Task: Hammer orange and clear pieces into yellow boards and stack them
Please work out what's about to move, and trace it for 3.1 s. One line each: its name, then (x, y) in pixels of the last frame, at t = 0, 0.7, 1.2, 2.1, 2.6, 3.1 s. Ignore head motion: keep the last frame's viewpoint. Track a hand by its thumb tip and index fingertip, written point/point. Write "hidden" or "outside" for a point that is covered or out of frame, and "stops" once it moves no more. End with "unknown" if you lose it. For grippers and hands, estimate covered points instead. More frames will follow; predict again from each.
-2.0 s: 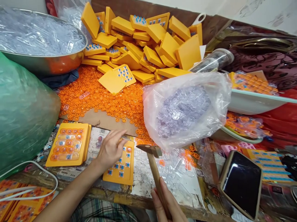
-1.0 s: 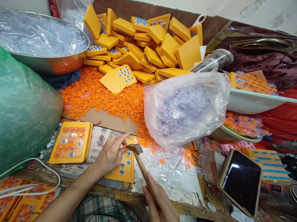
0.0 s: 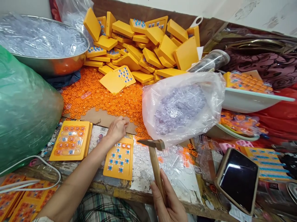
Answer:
wooden-handled hammer: (155, 166) (133, 164) (153, 162) (140, 166) (139, 165) (142, 166)
left hand: (125, 125)/(129, 125) (117, 144)/(120, 131) (122, 124)/(125, 121) (114, 146)/(117, 133) (116, 147)/(116, 132) (121, 118)/(125, 118)
right hand: (153, 187)/(158, 171) (139, 184)/(137, 164) (152, 182)/(157, 166) (144, 188)/(144, 169) (142, 185)/(142, 166) (141, 181)/(144, 165)

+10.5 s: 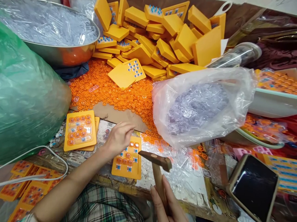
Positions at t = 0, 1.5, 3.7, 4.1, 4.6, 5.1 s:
wooden-handled hammer: (158, 181) (160, 180) (209, 191) (204, 186) (179, 192) (153, 168)
left hand: (131, 130)/(136, 129) (139, 119)/(137, 117) (119, 166)/(117, 149) (145, 160)/(146, 166) (148, 178)/(157, 175) (135, 186)/(148, 176)
right hand: (153, 192)/(158, 176) (156, 188)/(161, 175) (194, 189)/(212, 181) (190, 187)/(207, 178) (160, 191)/(174, 178) (141, 178)/(149, 160)

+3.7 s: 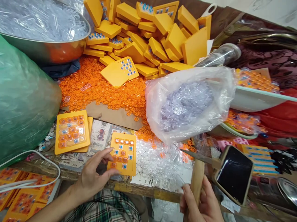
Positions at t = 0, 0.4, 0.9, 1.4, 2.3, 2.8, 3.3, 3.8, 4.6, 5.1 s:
wooden-handled hammer: (197, 181) (194, 177) (171, 184) (147, 165) (136, 172) (186, 187) (189, 178) (193, 170) stops
yellow board with blue squares: (122, 154) (122, 154) (122, 154) (122, 154) (122, 153) (122, 154) (122, 154) (123, 159) (128, 166) (124, 167)
left hand: (115, 164)/(112, 148) (139, 156)/(141, 162) (142, 174)/(151, 170) (130, 183)/(142, 172) (113, 150)/(116, 139) (111, 149)/(116, 139) (117, 165)/(115, 137) (113, 175)/(124, 139) (127, 160)/(129, 153) (122, 155)/(125, 150)
right hand: (184, 180)/(200, 171) (181, 179)/(196, 169) (154, 185)/(167, 172) (136, 175)/(144, 156) (140, 186)/(139, 168) (170, 189)/(182, 177) unknown

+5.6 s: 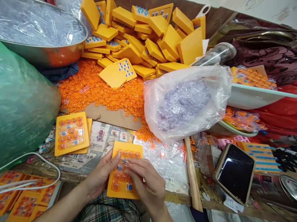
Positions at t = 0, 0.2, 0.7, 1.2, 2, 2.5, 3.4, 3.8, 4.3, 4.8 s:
yellow board with blue squares: (125, 170) (124, 170) (124, 169) (120, 166) (119, 162) (117, 161) (122, 158) (122, 156) (121, 152) (121, 152)
left hand: (121, 153)/(126, 149) (124, 156)/(126, 151) (126, 162)/(124, 153) (121, 152)/(121, 150) (121, 159)/(116, 152) (117, 162)/(113, 154) (121, 155)/(118, 147) (121, 148)/(122, 139) (125, 153)/(119, 137) (126, 155)/(121, 140)
right hand: (130, 168)/(126, 165) (129, 168)/(122, 165) (129, 162)/(139, 144) (154, 146)/(149, 142) (129, 160)/(132, 155) (128, 161)/(131, 159) (139, 149)/(144, 136) (176, 109)/(173, 101) (145, 151)/(147, 141) (136, 160)/(135, 149)

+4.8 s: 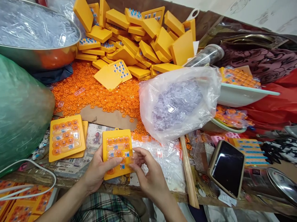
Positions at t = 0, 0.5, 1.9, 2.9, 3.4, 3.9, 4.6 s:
yellow board with blue squares: (118, 154) (118, 157) (118, 158) (122, 155) (124, 153) (120, 154) (65, 136)
left hand: (123, 157)/(118, 141) (123, 163)/(118, 149) (123, 165)/(114, 157) (121, 169)/(123, 149) (126, 172)/(126, 151) (125, 168)/(119, 151) unknown
right hand: (133, 161)/(132, 150) (128, 159)/(133, 152) (125, 165)/(137, 160) (172, 146)/(169, 141) (127, 171)/(128, 164) (129, 164)/(136, 151) (68, 151)/(82, 127)

